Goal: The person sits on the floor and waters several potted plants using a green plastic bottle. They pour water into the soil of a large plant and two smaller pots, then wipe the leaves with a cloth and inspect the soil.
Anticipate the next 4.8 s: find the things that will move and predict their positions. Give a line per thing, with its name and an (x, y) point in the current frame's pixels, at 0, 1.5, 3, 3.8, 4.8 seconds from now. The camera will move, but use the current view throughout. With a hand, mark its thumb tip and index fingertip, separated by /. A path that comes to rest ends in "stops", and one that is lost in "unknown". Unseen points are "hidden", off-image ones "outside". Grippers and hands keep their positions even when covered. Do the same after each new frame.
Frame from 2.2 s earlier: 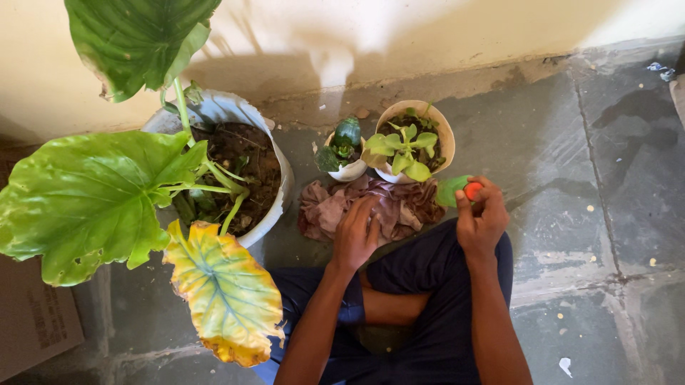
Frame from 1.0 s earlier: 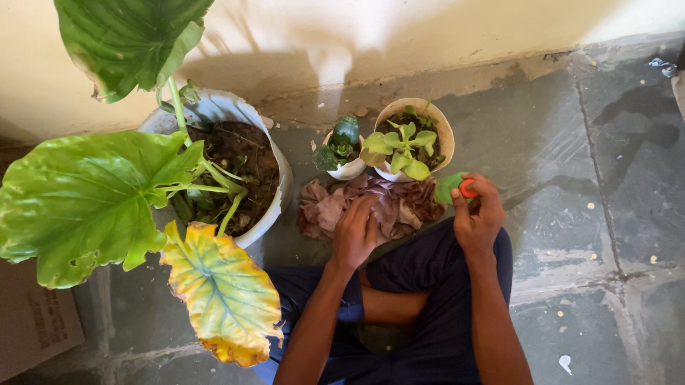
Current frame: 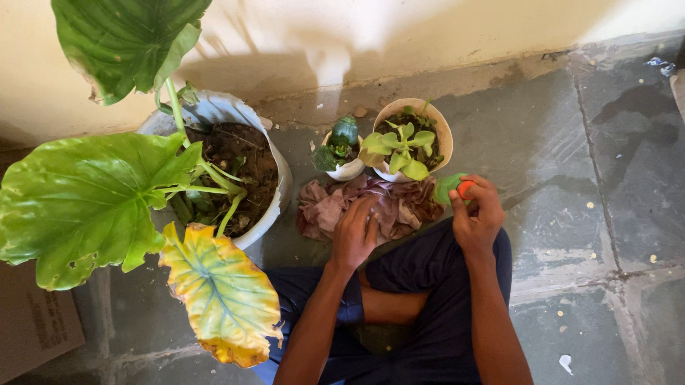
green plastic bottle with red cap: (452, 189) (456, 186) (452, 180) (445, 205) (471, 216)
right hand: (452, 190)/(465, 190) (446, 184)/(471, 168) (440, 192)/(469, 165) (456, 202)/(442, 172) (480, 176)/(435, 194)

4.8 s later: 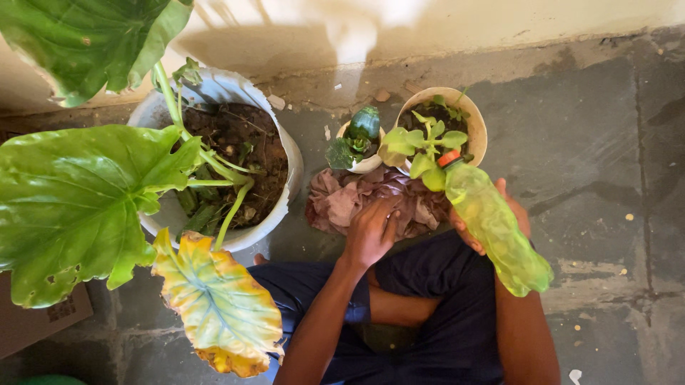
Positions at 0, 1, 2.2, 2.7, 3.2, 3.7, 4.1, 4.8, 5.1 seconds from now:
green plastic bottle with red cap: (493, 225) (499, 219) (498, 218) (499, 219) (492, 206) (520, 194) (456, 220) (400, 231) (405, 230)
left hand: (395, 212)/(398, 196) (395, 212)/(399, 196) (396, 213)/(398, 194) (397, 213)/(399, 194) (395, 214)/(398, 195) (396, 213)/(399, 195) (395, 212)/(396, 194) (385, 210)/(381, 192) (380, 211)/(376, 189)
right hand: (508, 181)/(454, 196) (523, 177)/(468, 183) (517, 173)/(467, 204) (517, 173)/(468, 211) (504, 200)/(494, 174) (499, 190)/(561, 177) (436, 230)/(468, 184) (401, 181)/(371, 198) (407, 174)/(373, 195)

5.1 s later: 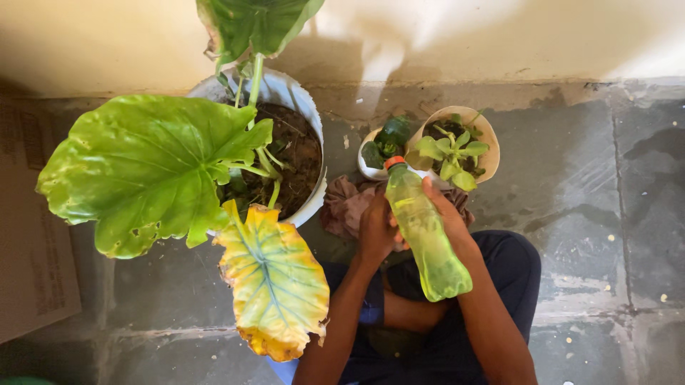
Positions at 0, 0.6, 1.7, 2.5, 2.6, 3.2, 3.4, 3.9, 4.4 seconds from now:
green plastic bottle with red cap: (425, 231) (409, 246) (357, 277) (351, 277) (352, 272) (491, 224) (507, 214) (508, 200) (516, 201)
left hand: (398, 215)/(395, 194) (388, 203)/(375, 187) (396, 209)/(388, 188) (400, 206)/(397, 189) (399, 207)/(396, 190) (400, 209)/(401, 193) stops
right hand: (431, 179)/(395, 199) (414, 203)/(385, 207) (325, 223)/(307, 239) (319, 227)/(302, 245) (326, 227)/(309, 246) (469, 237)/(498, 203) (490, 223)/(523, 198) (492, 199)/(527, 183) (508, 196)/(543, 186)

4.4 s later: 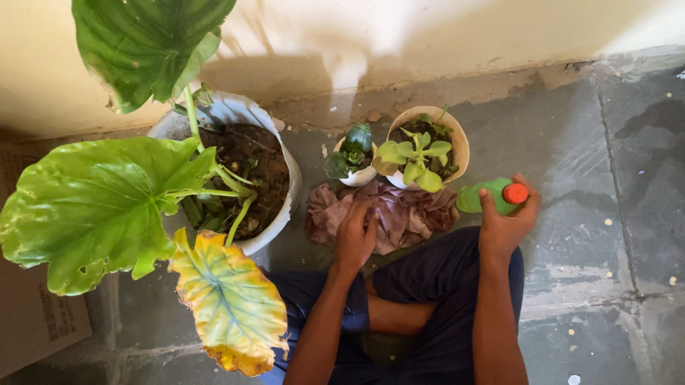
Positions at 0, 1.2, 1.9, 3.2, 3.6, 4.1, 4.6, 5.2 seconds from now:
left hand: (375, 216)/(375, 199) (355, 203)/(322, 177) (358, 201)/(333, 184) (392, 205)/(389, 172) (398, 192)/(401, 156) (391, 197)/(385, 165) (375, 186)/(363, 163) (364, 182)/(342, 159)
right hand: (482, 192)/(515, 179) (403, 203)/(416, 172) (415, 198)/(440, 167) (416, 189)/(429, 155) (414, 193)/(429, 158) (420, 186)/(443, 155) stops

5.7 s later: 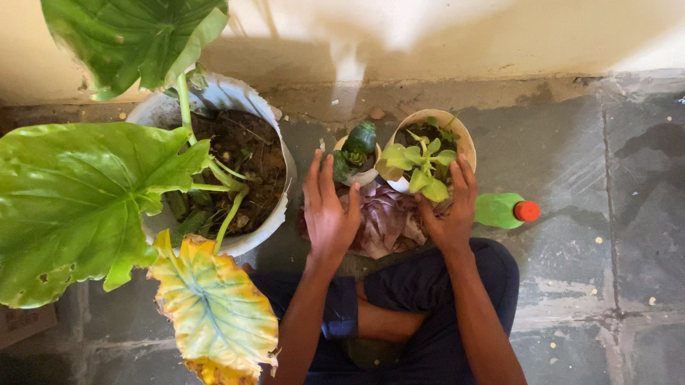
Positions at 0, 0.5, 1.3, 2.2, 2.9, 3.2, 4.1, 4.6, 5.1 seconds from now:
left hand: (353, 186)/(328, 158) (348, 181)/(340, 165) (344, 185)/(331, 164) (337, 179)/(330, 166) (335, 182)/(323, 161) (299, 199)/(293, 172) (252, 267)/(240, 252) (251, 279)/(241, 266) (248, 278)/(239, 270)
right hand: (419, 193)/(453, 163) (428, 219)/(434, 215) (344, 198)/(339, 160) (351, 192)/(353, 153) (343, 189)/(350, 151) (308, 187)/(307, 160) (227, 187)/(219, 167) (220, 212)/(215, 187) (249, 209)/(227, 182)

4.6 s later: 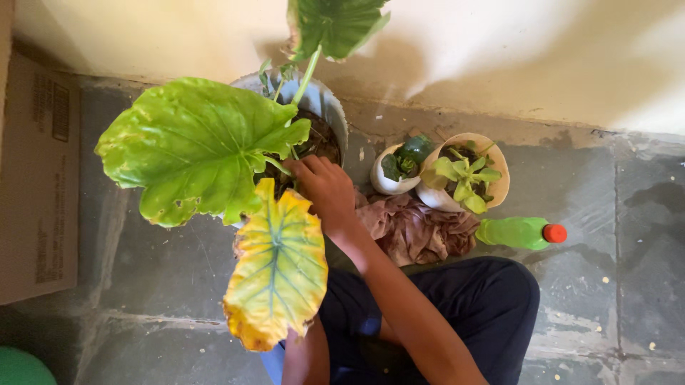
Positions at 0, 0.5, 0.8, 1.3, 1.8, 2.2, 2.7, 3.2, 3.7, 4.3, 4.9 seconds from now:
left hand: (311, 253)/(304, 241) (309, 252)/(302, 244) (305, 253)/(298, 246) (303, 250)/(295, 246) (302, 244)/(293, 243) (302, 245)/(294, 247) (306, 243)/(297, 247) (319, 252)/(309, 259) (317, 253)/(306, 265) (317, 252)/(306, 267) (317, 255)/(306, 274)
right hand: (286, 191)/(288, 167) (305, 194)/(294, 166) (303, 178)/(299, 159) (306, 184)/(301, 163) (295, 206)/(287, 174) (300, 206)/(298, 188) (303, 196)/(296, 169) (304, 196)/(288, 166) (303, 194)/(292, 167) (301, 203)/(295, 149) (302, 198)/(293, 151)

